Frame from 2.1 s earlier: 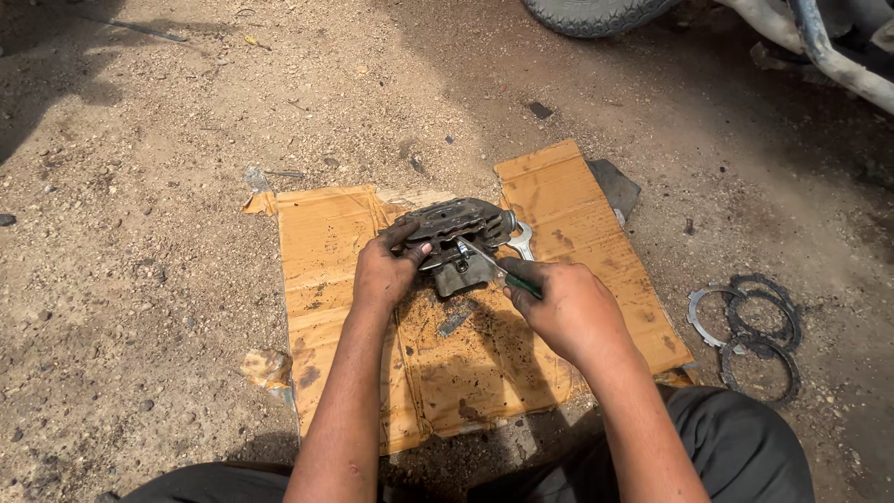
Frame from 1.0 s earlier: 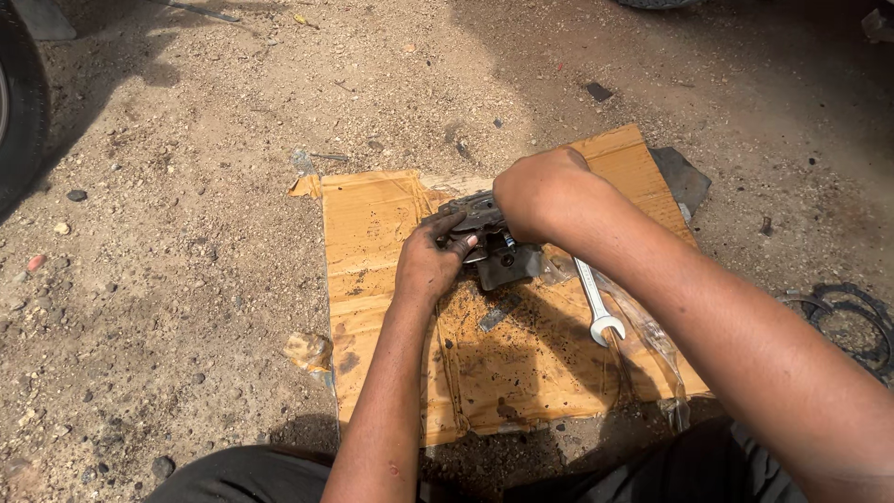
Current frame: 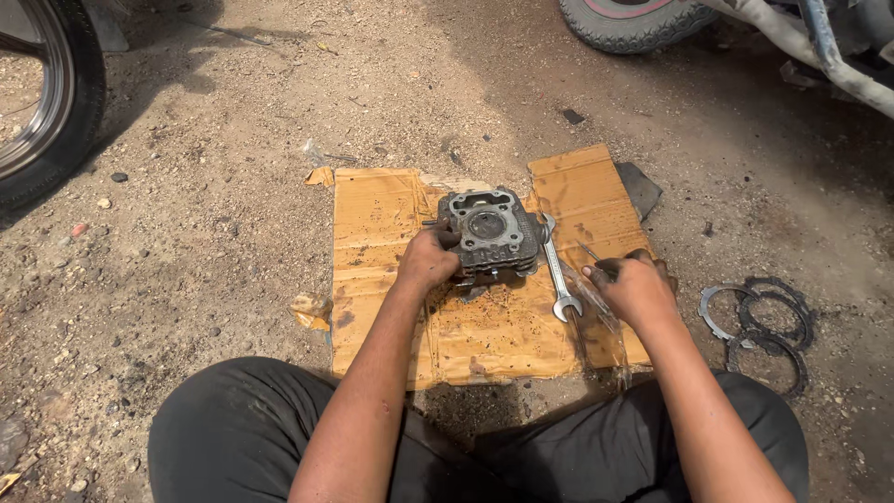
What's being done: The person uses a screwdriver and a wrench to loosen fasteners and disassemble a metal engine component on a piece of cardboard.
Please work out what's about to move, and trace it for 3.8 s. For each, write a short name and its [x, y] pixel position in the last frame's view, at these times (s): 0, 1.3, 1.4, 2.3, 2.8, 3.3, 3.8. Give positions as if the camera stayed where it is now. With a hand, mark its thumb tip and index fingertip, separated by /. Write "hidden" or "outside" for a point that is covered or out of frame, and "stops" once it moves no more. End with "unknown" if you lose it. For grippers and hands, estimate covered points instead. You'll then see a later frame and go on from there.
metal engine cylinder head: [487, 235] [466, 229] [469, 210] [470, 217] [600, 194] [638, 208] [631, 207]
green-handled screwdriver: hidden [574, 262] [574, 262] [574, 262] [574, 262] [574, 262] [562, 277]
small flat gray metal blade: [475, 292] [475, 292] [475, 292] [475, 292] [475, 292] [487, 271] [483, 280]
left hand: [457, 263]/[459, 238] [448, 212]/[429, 187] [444, 205]/[428, 177] [433, 224]/[433, 192] [500, 205]/[458, 149] [476, 266]/[471, 253] [478, 292]/[469, 284]
right hand: [588, 271]/[600, 262] [489, 257]/[512, 220] [496, 253]/[519, 212] [477, 257]/[514, 221] [589, 246]/[637, 210] [625, 234]/[697, 228] [540, 288]/[564, 275]

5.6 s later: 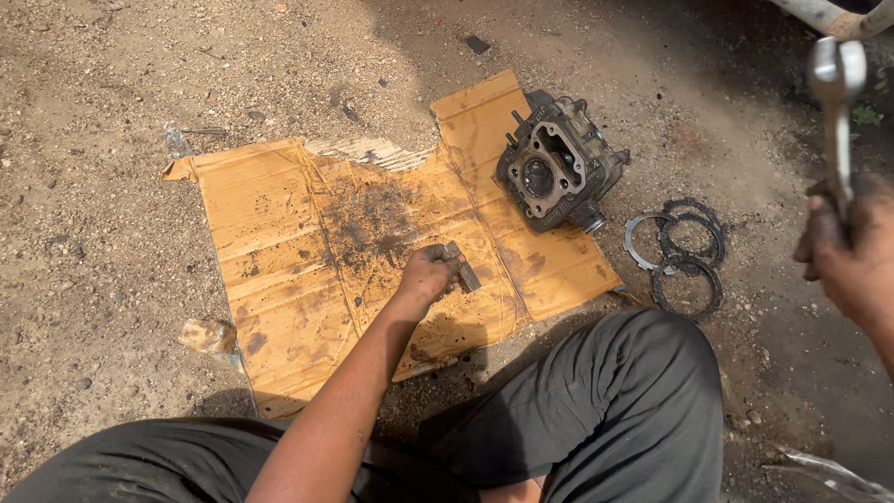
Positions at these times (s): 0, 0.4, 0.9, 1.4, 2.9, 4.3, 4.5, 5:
metal engine cylinder head: [562, 165] [562, 165] [562, 165] [562, 165] [562, 165] [453, 208] [442, 213] [447, 228]
silver open-ended wrench: [840, 147] [473, 219] [648, 220] [640, 266] stops
stained cardboard sheet: [398, 251] [398, 251] [398, 251] [398, 254] [299, 245] [394, 240] stops
small flat gray metal blade: [462, 265] [468, 236] hidden hidden hidden [614, 260] stops
left hand: [462, 259]/[456, 266] [472, 249]/[470, 252] [349, 215]/[341, 212] [279, 292]/[236, 255] [195, 134]/[177, 134] [306, 190]/[287, 183] [320, 195]/[297, 182] [449, 266]/[437, 185]
right hand: [727, 236]/[731, 223] [475, 251]/[491, 244] [639, 264]/[661, 266] [497, 273]/[510, 243] [274, 267]/[289, 267] [411, 271]/[429, 219] [401, 332]/[395, 286] [641, 267]/[660, 263]

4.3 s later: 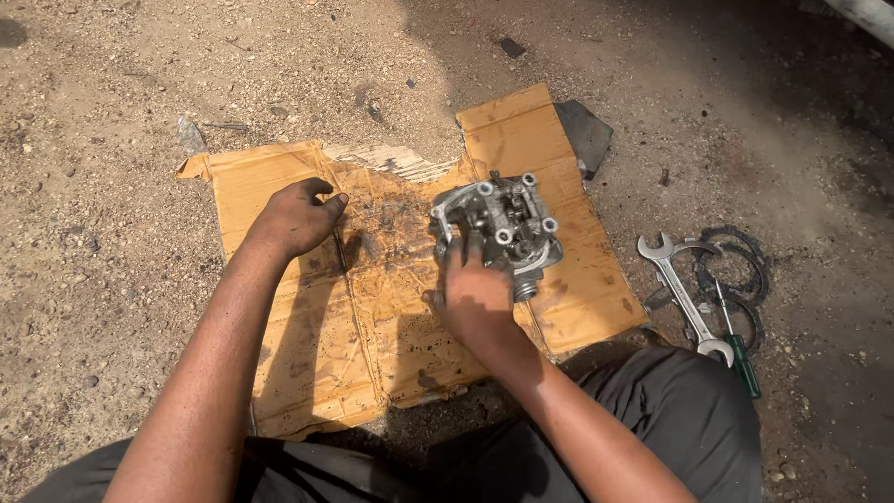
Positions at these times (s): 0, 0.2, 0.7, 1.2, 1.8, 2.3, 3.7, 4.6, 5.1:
metal engine cylinder head: [497, 231] [486, 236] [489, 250] [491, 249] [438, 234] [437, 214] [431, 224] [423, 351] [423, 351]
silver open-ended wrench: [684, 300] [684, 300] [684, 300] [704, 292] [582, 248] [548, 218] [554, 255] stops
left hand: [345, 201]/[325, 191] [359, 207]/[336, 191] [488, 288]/[480, 200] [456, 273]/[471, 192] [424, 244]/[434, 184] [434, 248]/[422, 179] [436, 259]/[403, 176] [277, 164]/[180, 100] [235, 216]/[141, 150]
right hand: [448, 291]/[469, 236] [435, 362]/[430, 309] [694, 295]/[717, 291] [680, 287]/[697, 272] [552, 233]/[555, 226] [531, 207]/[532, 200] [670, 152]/[649, 121] [469, 350]/[477, 308] [440, 381]/[450, 328]

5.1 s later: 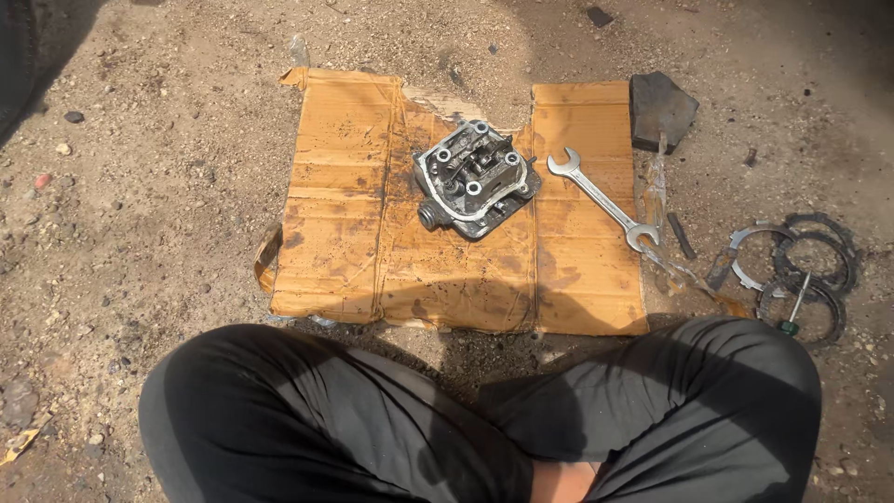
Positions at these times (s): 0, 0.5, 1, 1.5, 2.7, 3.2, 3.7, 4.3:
metal engine cylinder head: [475, 179] [475, 179] [475, 179] [475, 179] [478, 123] [470, 124] [481, 117] [482, 120]
silver open-ended wrench: [603, 200] [603, 200] [603, 200] [603, 200] [591, 169] [637, 165] [528, 212] [543, 215]
left hand: [339, 87]/[269, 33] [403, 87]/[342, 35] [417, 65]/[358, 15] [479, 104]/[435, 54] [501, 172]/[452, 110] [499, 152]/[445, 125] stops
right hand: [489, 279]/[503, 237] [512, 288]/[528, 240] [529, 279]/[546, 225] [644, 196]/[679, 148] [587, 198]/[584, 210] [612, 181]/[604, 193] [516, 216]/[509, 224] [529, 217]/[518, 226]

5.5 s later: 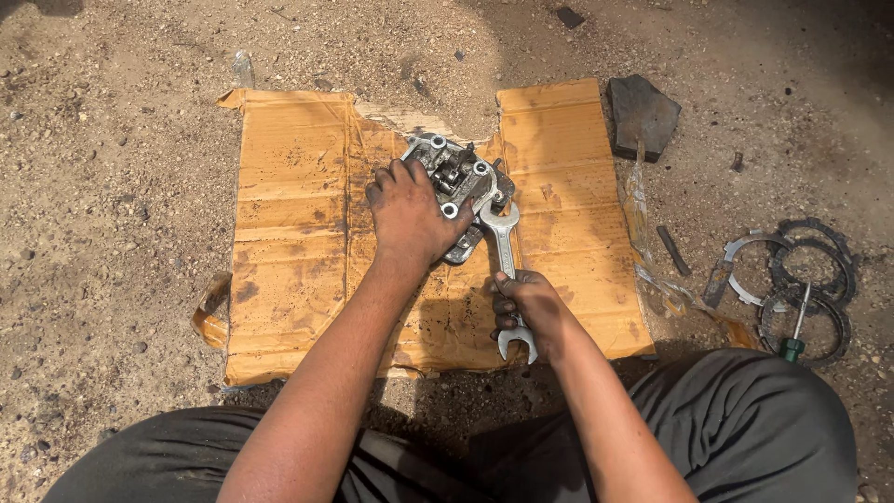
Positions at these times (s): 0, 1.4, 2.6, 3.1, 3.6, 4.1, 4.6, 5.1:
metal engine cylinder head: [448, 196] [450, 192] [472, 207] [469, 183] stops
silver open-ended wrench: [507, 277] [599, 244] [530, 241] [530, 241] [530, 241] [530, 241] [530, 241] [507, 241]
stained cardboard sheet: [430, 240] [430, 240] [430, 240] [455, 237] [446, 238] [403, 226] [443, 233] [433, 225]
left hand: [470, 204]/[409, 173] [465, 199]/[407, 171] [436, 226]/[379, 188] [322, 247]/[258, 254] [302, 234]/[218, 250] [275, 197]/[254, 194] [257, 208]/[243, 210] [267, 174]/[251, 174]
right hand: [497, 274]/[490, 292] [579, 240]/[589, 235] [821, 476]/[848, 457] [636, 248]/[647, 215] [595, 215]/[624, 201] [450, 294]/[471, 201] [598, 225]/[628, 163] [493, 265]/[497, 227]

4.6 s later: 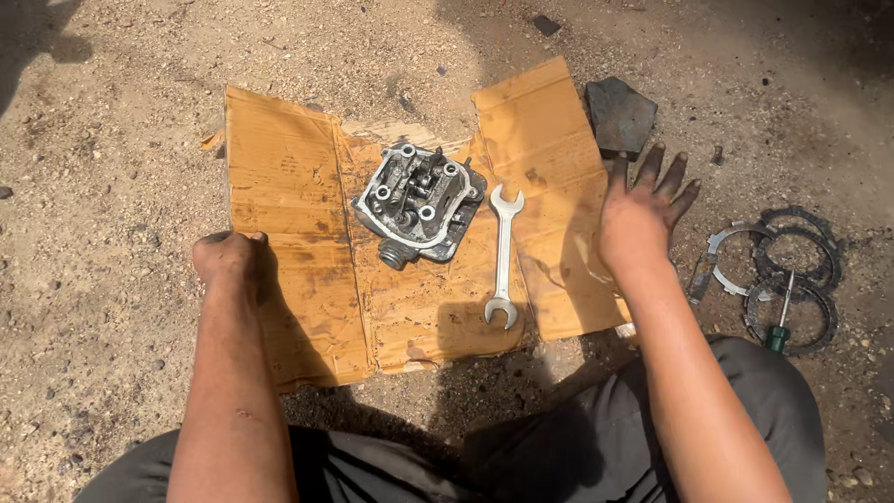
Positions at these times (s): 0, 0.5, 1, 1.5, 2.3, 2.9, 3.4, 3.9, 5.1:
metal engine cylinder head: [419, 203] [419, 203] [416, 203] [417, 193] [412, 151] [417, 139] [415, 135] [379, 155] [348, 203]
green-handled screwdriver: [782, 319] [782, 319] [780, 297] [770, 234] [497, 226] [492, 220] [483, 215] [482, 240] [471, 251]
silver open-ended wrench: [503, 256] [484, 249] [501, 244] stops
left hand: [250, 234]/[237, 237] [253, 203]/[239, 205] [354, 188]/[333, 150] [447, 214]/[396, 144] [426, 180]/[380, 133] [414, 171]/[380, 163] [407, 172]/[374, 165] [368, 193]/[355, 167] [347, 191]/[346, 194]
right hand: [573, 227]/[596, 163] [476, 272]/[478, 235] [769, 306]/[790, 320] [751, 254]/[767, 247] [506, 252]/[505, 228] [497, 251]/[499, 220] [490, 252]/[489, 219] [492, 268]/[489, 235] [483, 279]/[479, 251]

